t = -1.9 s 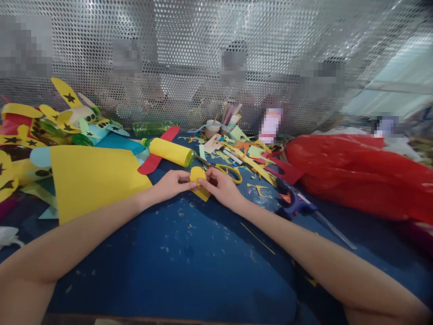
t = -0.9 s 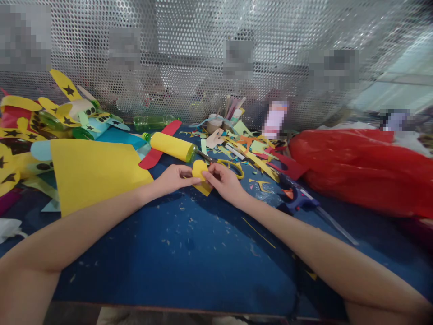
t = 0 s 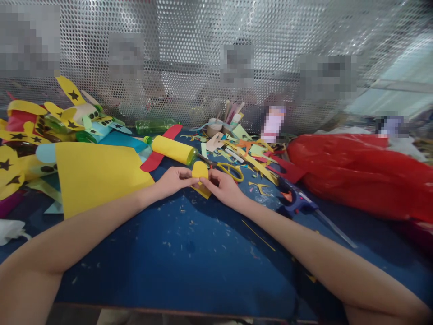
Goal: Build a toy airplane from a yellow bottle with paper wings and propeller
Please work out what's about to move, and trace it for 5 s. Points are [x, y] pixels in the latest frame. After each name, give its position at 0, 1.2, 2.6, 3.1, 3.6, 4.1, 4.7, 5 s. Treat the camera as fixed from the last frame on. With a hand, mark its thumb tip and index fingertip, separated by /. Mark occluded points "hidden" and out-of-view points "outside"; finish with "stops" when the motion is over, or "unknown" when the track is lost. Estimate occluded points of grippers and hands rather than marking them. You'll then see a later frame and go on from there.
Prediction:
left hand: [201, 181]/[199, 182] [197, 175]/[195, 176] [194, 173]/[193, 172] [199, 177]/[194, 173] [198, 177]/[195, 177] [193, 165]/[195, 172] [199, 173]/[198, 175] [200, 173]/[199, 179]
right hand: [198, 180]/[205, 184] [203, 175]/[206, 181] [205, 171]/[206, 175] [204, 172]/[206, 175] [201, 178]/[200, 176] [205, 174]/[202, 179] [201, 181]/[202, 164] [202, 181]/[200, 172]

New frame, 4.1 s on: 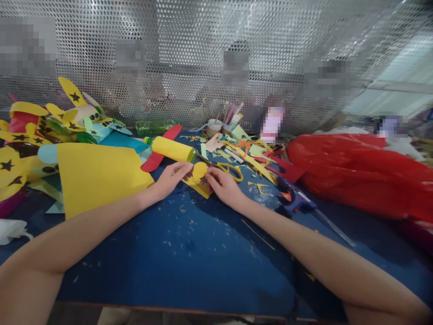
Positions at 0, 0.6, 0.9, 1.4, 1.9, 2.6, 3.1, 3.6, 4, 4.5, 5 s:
small rounded yellow paper cutout: [200, 171] [196, 174] [197, 175] [196, 179] [193, 175] [180, 171] [171, 167] stops
notched yellow paper strip: [201, 188] [201, 188] [201, 188] [201, 188] [201, 188] [192, 182] [202, 173] [201, 168] [204, 170] [208, 186] [203, 180]
left hand: [192, 165]/[195, 172] [198, 173]/[198, 175] [200, 173]/[199, 179] [197, 177]/[198, 179] [195, 172]/[194, 176] [170, 162]/[174, 165] [197, 180]/[198, 169] [195, 180]/[201, 163] [195, 182]/[203, 169] [201, 195]/[212, 182] [203, 191]/[206, 192]
right hand: [204, 174]/[202, 179] [201, 181]/[201, 164] [202, 181]/[200, 172] [200, 183]/[202, 175] [204, 186]/[199, 182] [195, 189]/[201, 185] [205, 177]/[205, 170] [203, 175]/[206, 164] [213, 170]/[216, 158] [217, 176]/[213, 169] [210, 173]/[214, 163]

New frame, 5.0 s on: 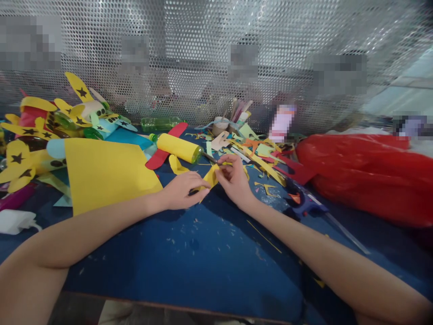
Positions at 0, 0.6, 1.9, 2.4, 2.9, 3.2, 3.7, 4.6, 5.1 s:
notched yellow paper strip: [210, 179] [208, 185] [205, 198] stops
white marker pen: hidden hidden [237, 153] [225, 159] [223, 182] [223, 187] [222, 186] [220, 180] [222, 177]
black marker cap: hidden hidden hidden [207, 168] [199, 187] hidden hidden [190, 186] hidden
left hand: [209, 190]/[211, 191] [203, 197]/[217, 193] [209, 204]/[210, 200] [198, 178]/[195, 170] [206, 190]/[201, 190] [203, 190]/[202, 194] [204, 191]/[201, 196] [203, 187]/[199, 183] [198, 206]/[204, 201]
right hand: [216, 171]/[221, 162] [208, 178]/[209, 178] [245, 158]/[245, 159] [241, 145]/[238, 149] [207, 173]/[213, 181] [201, 182]/[209, 185] [202, 180]/[212, 184] [219, 168]/[220, 176] [214, 171]/[221, 177]

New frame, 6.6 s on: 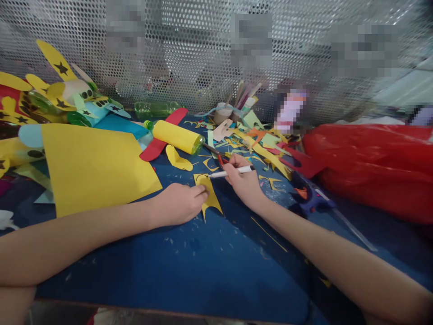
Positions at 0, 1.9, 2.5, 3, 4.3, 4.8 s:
notched yellow paper strip: [209, 194] [209, 194] [209, 194] [204, 193] [195, 174] [197, 148]
white marker pen: [231, 172] [213, 176] [209, 176] hidden hidden hidden
red and yellow scissors: [223, 161] [223, 161] [223, 161] [223, 161] [234, 150] [231, 154]
right hand: [222, 165]/[235, 171] [209, 174]/[215, 175] [214, 165]/[213, 173] [238, 154]/[242, 153] [216, 161]/[217, 163] unknown

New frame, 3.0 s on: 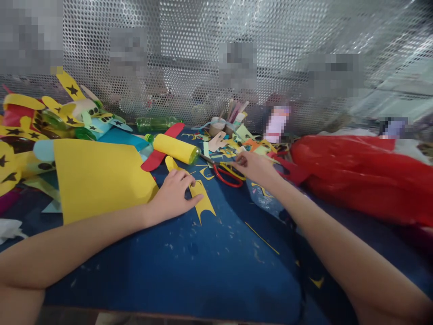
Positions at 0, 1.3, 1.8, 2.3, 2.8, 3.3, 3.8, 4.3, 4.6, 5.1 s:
notched yellow paper strip: [202, 200] [193, 182] [193, 159] [198, 158] [199, 158] [202, 161] [200, 160] [195, 158] [192, 157] [188, 152]
red and yellow scissors: [223, 171] [226, 161] [224, 164] [222, 167] [220, 171] stops
left hand: [202, 195]/[194, 188] [194, 185]/[193, 163] [198, 148]/[196, 155] [206, 142]/[198, 153] [204, 144]/[198, 154] [206, 146]/[198, 158] [205, 145]/[200, 155] [202, 143]/[200, 148] [201, 142]/[200, 146] [199, 141]/[195, 139]
right hand: [232, 163]/[236, 163] [211, 170]/[212, 173] unknown

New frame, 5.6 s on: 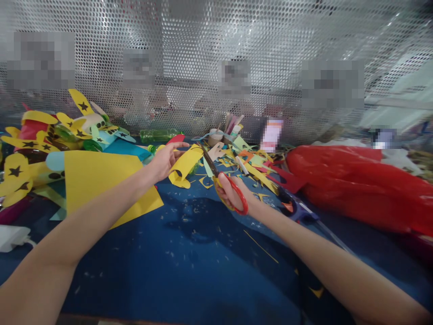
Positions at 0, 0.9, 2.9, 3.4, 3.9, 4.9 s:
notched yellow paper strip: [187, 162] [188, 149] [190, 151] [186, 144] stops
left hand: [184, 144]/[189, 145] [200, 152]/[198, 155] [200, 155]/[200, 159] [195, 151]/[194, 158] [192, 149]/[190, 156] [201, 154]/[200, 158]

